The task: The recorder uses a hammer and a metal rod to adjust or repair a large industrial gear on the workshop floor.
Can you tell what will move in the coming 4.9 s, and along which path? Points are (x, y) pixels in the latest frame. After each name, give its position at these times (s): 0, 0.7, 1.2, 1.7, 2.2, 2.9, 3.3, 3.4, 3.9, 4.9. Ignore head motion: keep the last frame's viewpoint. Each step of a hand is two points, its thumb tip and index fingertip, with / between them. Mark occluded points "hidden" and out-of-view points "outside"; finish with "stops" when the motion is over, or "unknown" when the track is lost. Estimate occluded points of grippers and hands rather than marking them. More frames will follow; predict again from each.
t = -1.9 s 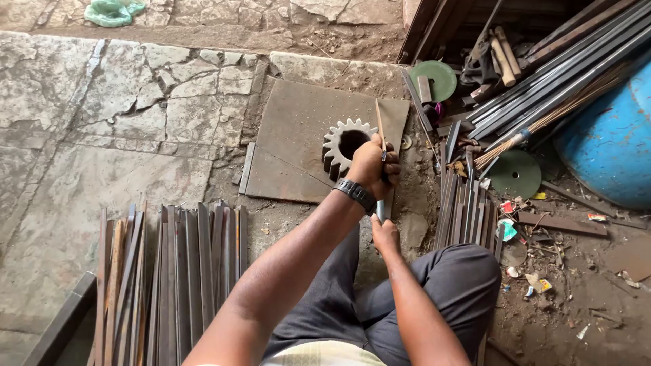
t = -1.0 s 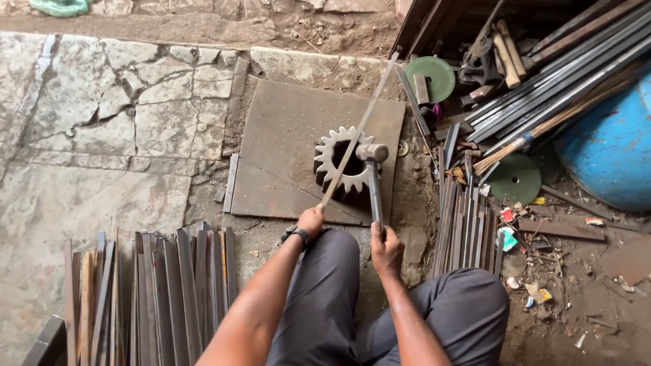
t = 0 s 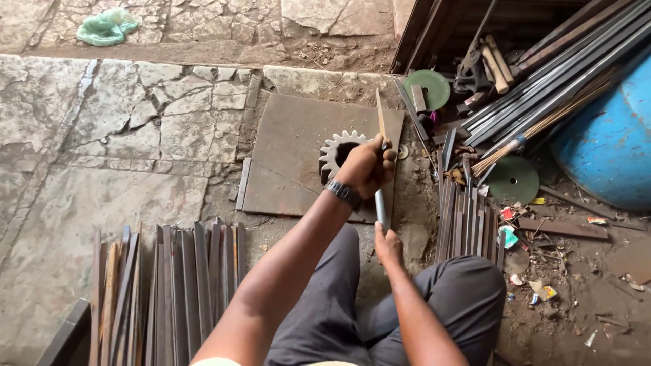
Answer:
metal-handled hammer: (380, 201) (380, 202) (380, 194) (366, 187) (380, 199) (382, 210) (382, 210) (382, 210) (381, 211) (380, 188)
flat steel strip: (382, 124) (381, 126) (364, 144) (368, 135) (352, 163) (381, 124) (379, 123) (378, 123) (381, 122) (358, 131)
left hand: (380, 134)/(386, 146) (374, 137)/(386, 155) (334, 205)/(335, 226) (339, 203)/(340, 222) (326, 229)/(331, 240) (376, 131)/(385, 149) (372, 127)/(386, 148) (372, 128)/(386, 149) (373, 129)/(386, 148) (330, 197)/(330, 205)

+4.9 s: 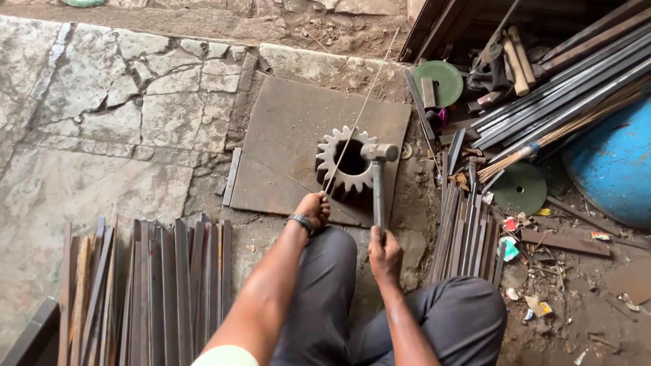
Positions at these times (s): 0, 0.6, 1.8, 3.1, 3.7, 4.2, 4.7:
metal-handled hammer: (378, 188) (376, 179) (364, 178) (384, 189) (365, 169) (374, 162) (382, 206)
flat steel strip: (358, 120) (363, 113) outside (284, 248) (279, 258) (262, 272) (264, 273)
left hand: (324, 190)/(323, 200) (321, 184)/(324, 194) outside (249, 298)/(245, 305) (250, 302)/(246, 309) (249, 303)/(243, 304) (248, 302)/(240, 308)
right hand: (375, 229)/(371, 244) (373, 215)/(373, 230) (365, 213)/(371, 219) (383, 239)/(394, 222) (368, 214)/(377, 194) (376, 219)/(387, 196) (378, 243)/(379, 232)

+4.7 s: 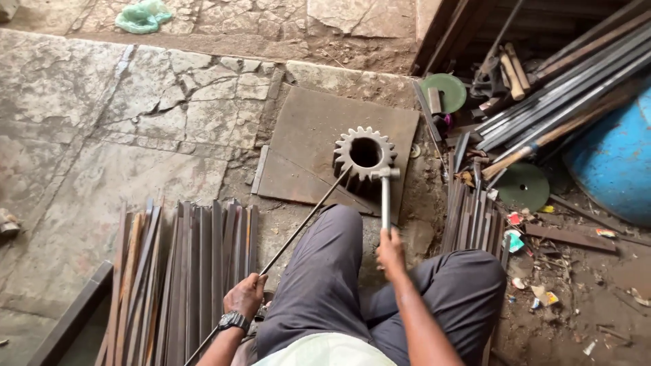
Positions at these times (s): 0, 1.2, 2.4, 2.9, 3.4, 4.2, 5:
metal-handled hammer: (386, 199) hidden (372, 219) (372, 219) (370, 234) (389, 230) (401, 176)
flat steel strip: (280, 253) (527, 318) hidden hidden hidden hidden hidden
rusty flat steel strip: hidden hidden hidden (161, 323) (220, 269) (325, 226) (322, 233)
left hand: (264, 276)/(257, 283) (477, 206)/(500, 172) outside (155, 361)/outside (194, 329)/(202, 349) (270, 292)/(267, 295) (265, 299)/(261, 301)
right hand: (381, 228)/(382, 221) (524, 329)/(529, 326) (409, 266)/(416, 273) (390, 203)/(397, 209) (356, 258)/(359, 266) (380, 242)/(379, 248) (395, 205)/(408, 192)

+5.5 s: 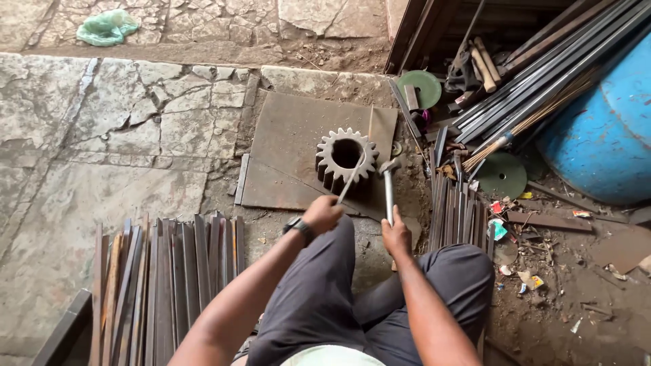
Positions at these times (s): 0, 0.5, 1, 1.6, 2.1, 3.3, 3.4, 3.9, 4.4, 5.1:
metal-handled hammer: (389, 191) (394, 189) (381, 186) (381, 179) (379, 174) (408, 168) (405, 169) (396, 154) (360, 153) (352, 175)
rusty flat steel strip: (358, 165) (384, 142) (362, 157) (360, 155) (357, 154) (345, 179) (344, 178) (337, 179) (323, 181) (326, 181)
left hand: (340, 209)/(344, 210) (378, 164)/(379, 171) (342, 195)/(342, 206) (324, 208)/(320, 222) (324, 211)/(321, 228) (306, 234)/(304, 248) (304, 235)/(301, 252) stops
right hand: (383, 218)/(398, 202) (385, 216)/(400, 207) (378, 222)/(391, 203) (382, 217)/(382, 230) (380, 205)/(382, 215) (396, 204)/(392, 214) (391, 203)/(388, 207) (394, 196)/(388, 212) (368, 191)/(370, 205) (366, 197)/(374, 211)

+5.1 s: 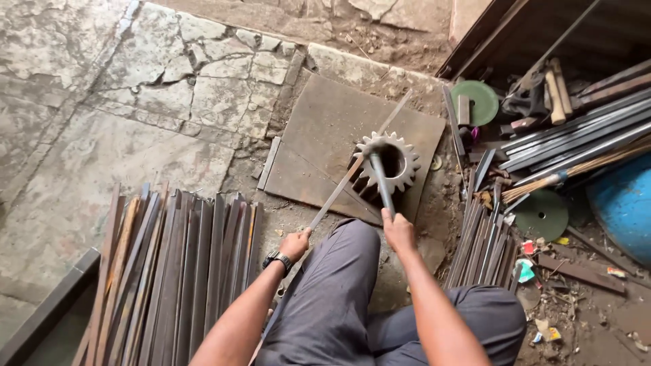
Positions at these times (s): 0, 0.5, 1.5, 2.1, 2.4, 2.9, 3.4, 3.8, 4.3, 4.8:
metal-handled hammer: (380, 180) (396, 155) (405, 203) (412, 194) (410, 199) (390, 179) (409, 195) (409, 203) (408, 204) (410, 188)
rusty flat steel strip: (346, 177) (343, 174) (414, 137) (390, 143) (382, 141) (388, 146) (407, 137) (433, 119) (432, 119) (403, 131)
left hand: (310, 227)/(307, 245) (304, 225)/(302, 244) (415, 148)/(420, 154) (357, 193)/(351, 212) (336, 202)/(335, 223) (341, 202)/(336, 216) (391, 179)/(390, 191) (429, 126)/(436, 134) (420, 123)/(443, 132) (382, 166)/(383, 180)
right hand: (390, 205)/(395, 221) (394, 190)/(396, 200) (396, 229)/(403, 239) (400, 231)/(399, 243) (404, 233)/(401, 247) (390, 209)/(394, 224) (403, 225)/(403, 241) stops

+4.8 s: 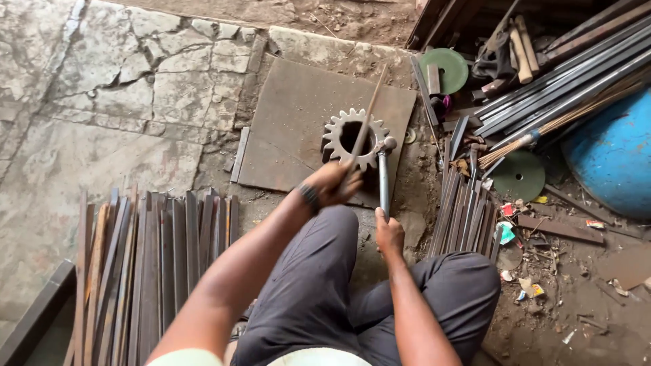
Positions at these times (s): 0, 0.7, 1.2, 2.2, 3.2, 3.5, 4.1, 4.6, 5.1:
metal-handled hammer: (384, 177) (370, 161) (374, 160) (391, 214) (388, 183) (390, 187) (375, 175) (388, 196) (388, 195)
rusty flat steel strip: (367, 120) (363, 135) (330, 191) (390, 145) (374, 155) (360, 147) (370, 138) (387, 126) (394, 119)
left hand: (350, 158)/(351, 172) (319, 197)/(315, 211) (283, 250)/(281, 262) (377, 148)/(409, 164) (363, 183)/(368, 196) (316, 211)/(314, 227) (328, 202)/(325, 215) (384, 139)/(392, 157) (387, 123)/(397, 141)
right hand: (379, 210)/(377, 229) (372, 196)/(375, 217) (378, 192)/(381, 208) (386, 211)/(384, 233) (382, 216)/(381, 238) (387, 218)/(382, 239) (374, 208)/(375, 225) (382, 213)/(385, 231) (381, 209)/(380, 232)

